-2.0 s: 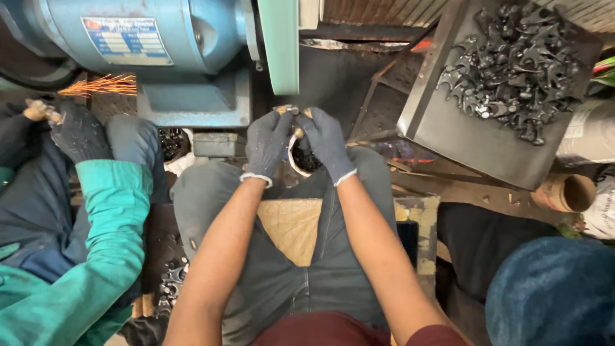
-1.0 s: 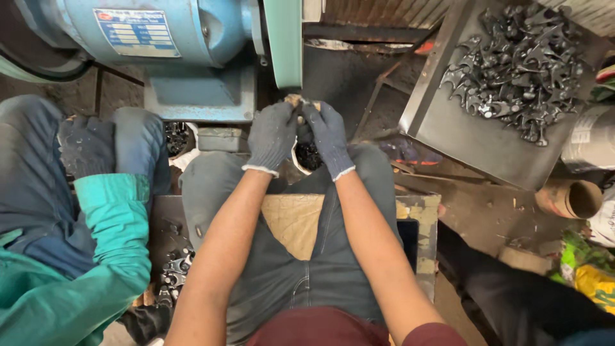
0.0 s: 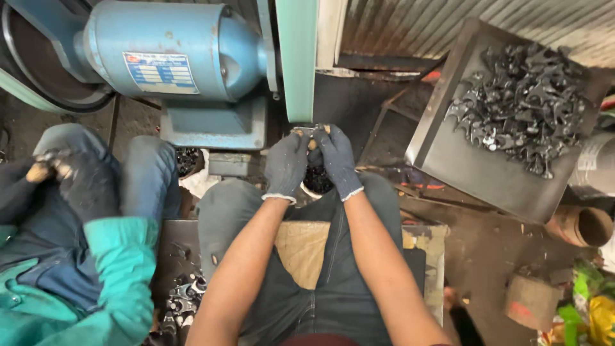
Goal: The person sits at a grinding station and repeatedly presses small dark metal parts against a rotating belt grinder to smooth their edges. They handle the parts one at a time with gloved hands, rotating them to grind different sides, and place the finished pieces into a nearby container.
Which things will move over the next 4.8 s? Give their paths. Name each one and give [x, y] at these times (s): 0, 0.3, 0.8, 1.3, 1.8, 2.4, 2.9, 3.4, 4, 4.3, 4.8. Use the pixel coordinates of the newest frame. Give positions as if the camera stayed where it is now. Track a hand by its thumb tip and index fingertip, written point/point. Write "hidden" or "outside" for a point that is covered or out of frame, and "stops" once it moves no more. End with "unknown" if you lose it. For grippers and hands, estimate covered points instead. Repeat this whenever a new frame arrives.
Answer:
small dark forked metal part: [307, 131] [313, 130] [312, 146] [310, 156] [302, 132] [304, 132] [310, 153] [308, 131] [315, 153] [318, 129] hidden
left hand: [305, 136]/[299, 143] [313, 134]/[312, 141] [303, 151]/[296, 158] [304, 154]/[311, 155] [295, 141]/[296, 142] [297, 136]/[298, 146] [303, 151]/[300, 162] [299, 139]/[303, 145] [309, 147]/[306, 156] [315, 136]/[323, 134] [321, 167]/[316, 162]
right hand: [319, 132]/[316, 130] [325, 127]/[321, 129] [309, 160]/[317, 145] [306, 175]/[302, 145] [299, 136]/[294, 134] [300, 143]/[296, 132] [304, 169]/[300, 143] [301, 141]/[299, 131] [323, 144]/[331, 126] [327, 113]/[329, 105] [440, 96]/[462, 87]

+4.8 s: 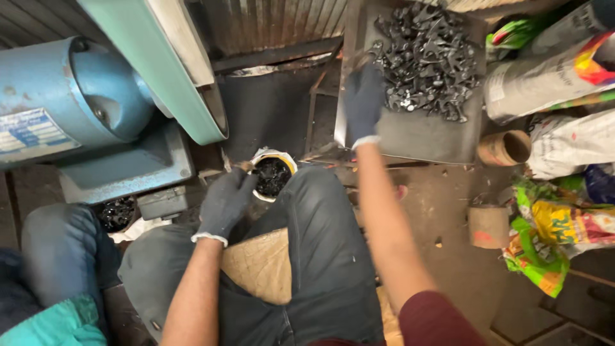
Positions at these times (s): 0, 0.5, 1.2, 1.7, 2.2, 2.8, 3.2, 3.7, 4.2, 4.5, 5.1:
small dark forked metal part: hidden [380, 89] [264, 173] [224, 159] [234, 142] [225, 144] [250, 151] [223, 145] [232, 145] [230, 140] [233, 154]
left hand: [254, 175]/[249, 171] [277, 185]/[269, 183] [260, 184]/[256, 169] [216, 158]/[212, 167] [230, 144]/[232, 153] [219, 146]/[219, 158] [243, 157]/[232, 168] [217, 151]/[225, 158] [229, 146]/[231, 157] [232, 149]/[226, 152] [217, 161]/[214, 154]
right hand: [347, 72]/[364, 58] [368, 110]/[377, 97] [267, 177]/[268, 164] [228, 158]/[225, 158] [246, 145]/[243, 139] [235, 147]/[230, 144] [253, 153]/[252, 143] [235, 145]/[235, 145] [246, 149]/[244, 151] [242, 146]/[238, 146] [240, 159]/[238, 159]

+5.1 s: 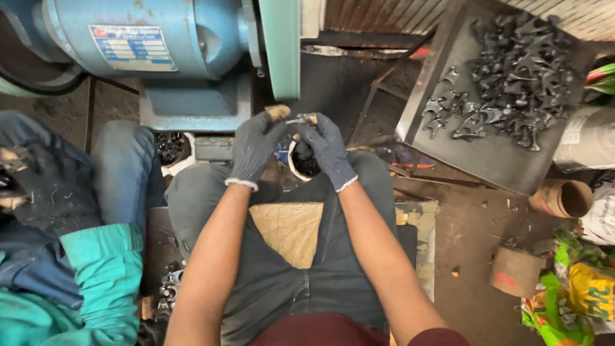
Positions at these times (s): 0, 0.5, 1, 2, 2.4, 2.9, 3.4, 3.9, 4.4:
small dark forked metal part: [298, 120] [287, 110] [299, 111] [306, 119] [291, 114] [298, 119] [296, 117] [292, 113] [305, 123]
left hand: [284, 122]/[281, 115] [283, 111]/[279, 121] [298, 113]/[294, 125] [299, 121]/[306, 121] [285, 117]/[289, 119] [291, 125]/[287, 126] [288, 114]/[285, 122] [285, 120]/[289, 126] [299, 127]/[296, 135]
right hand: [303, 127]/[300, 127] [296, 113]/[293, 118] [308, 107]/[308, 107] [298, 141]/[290, 121] [287, 120]/[287, 123] [295, 133]/[291, 113] [292, 134]/[288, 111] [288, 117]/[282, 111] [310, 121]/[309, 106]

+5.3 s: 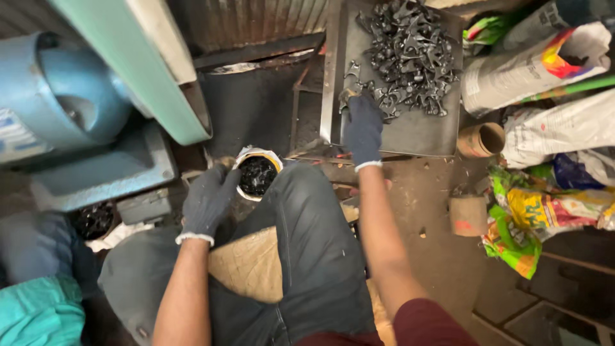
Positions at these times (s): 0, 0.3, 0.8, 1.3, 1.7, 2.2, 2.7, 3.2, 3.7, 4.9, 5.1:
small dark forked metal part: hidden [341, 100] [221, 154] [206, 147] [243, 141] [218, 139] [220, 152] [215, 141] [219, 147] [200, 147] [206, 144]
left hand: [237, 168]/[230, 169] [253, 168]/[245, 163] [217, 171]/[205, 169] [194, 153]/[195, 162] [227, 150]/[227, 151] [212, 141]/[210, 152] [215, 152]/[212, 156] [209, 145]/[212, 157] [217, 157]/[212, 156] [199, 151]/[198, 160] [205, 149]/[204, 157]
right hand: [346, 110]/[347, 100] [338, 111]/[341, 101] [232, 163]/[227, 163] [212, 149]/[207, 148] [248, 148]/[246, 142] [226, 139]/[222, 138] [230, 152]/[232, 150] [226, 146]/[224, 148] [229, 147]/[225, 146] [210, 147]/[211, 151] [219, 145]/[218, 149]

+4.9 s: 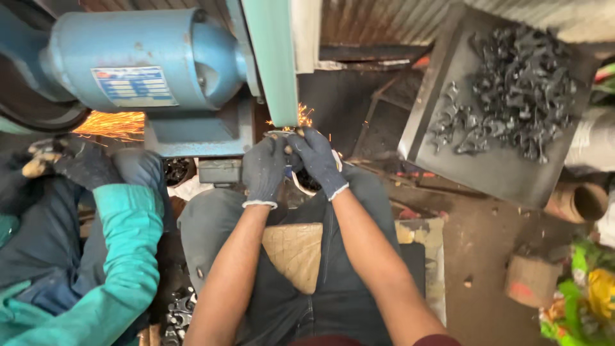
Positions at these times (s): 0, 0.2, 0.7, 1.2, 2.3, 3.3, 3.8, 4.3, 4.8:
small dark forked metal part: [283, 135] [288, 133] [303, 132] [304, 149] [299, 136] [298, 146] [300, 141] [306, 123] hidden
left hand: [281, 138]/[277, 145] [287, 138]/[283, 144] [299, 137]/[299, 145] [298, 148]/[292, 150] [292, 143]/[293, 144] [288, 147]/[294, 152] [289, 145]/[290, 149] [301, 140]/[304, 145] [301, 157]/[297, 156]
right hand: [291, 136]/[290, 140] [300, 137]/[297, 140] [311, 129]/[309, 129] [303, 163]/[309, 140] [294, 149]/[288, 136] [294, 162]/[289, 142] [293, 158]/[291, 136] [312, 123]/[313, 112] [393, 112]/[408, 100]

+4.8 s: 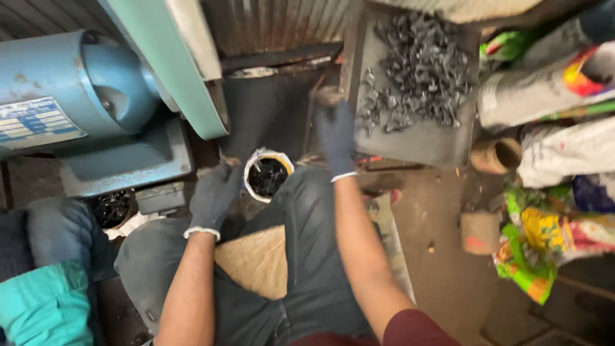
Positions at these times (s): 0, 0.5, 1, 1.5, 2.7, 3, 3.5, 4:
small dark forked metal part: hidden hidden hidden [230, 148] [225, 132] [251, 130] [238, 142] [223, 135]
left hand: [240, 164]/[237, 165] [268, 149]/[265, 140] [240, 152]/[233, 130] [229, 157]/[225, 157] [219, 136]/[219, 149] [241, 141]/[233, 151] [232, 146]/[220, 160] [215, 138]/[219, 150]
right hand: [320, 104]/[331, 91] [295, 74]/[296, 55] [180, 161]/[174, 151] [239, 146]/[228, 144] [232, 136]/[225, 134] [252, 137]/[252, 126] [246, 149]/[249, 146] [227, 137]/[225, 137]

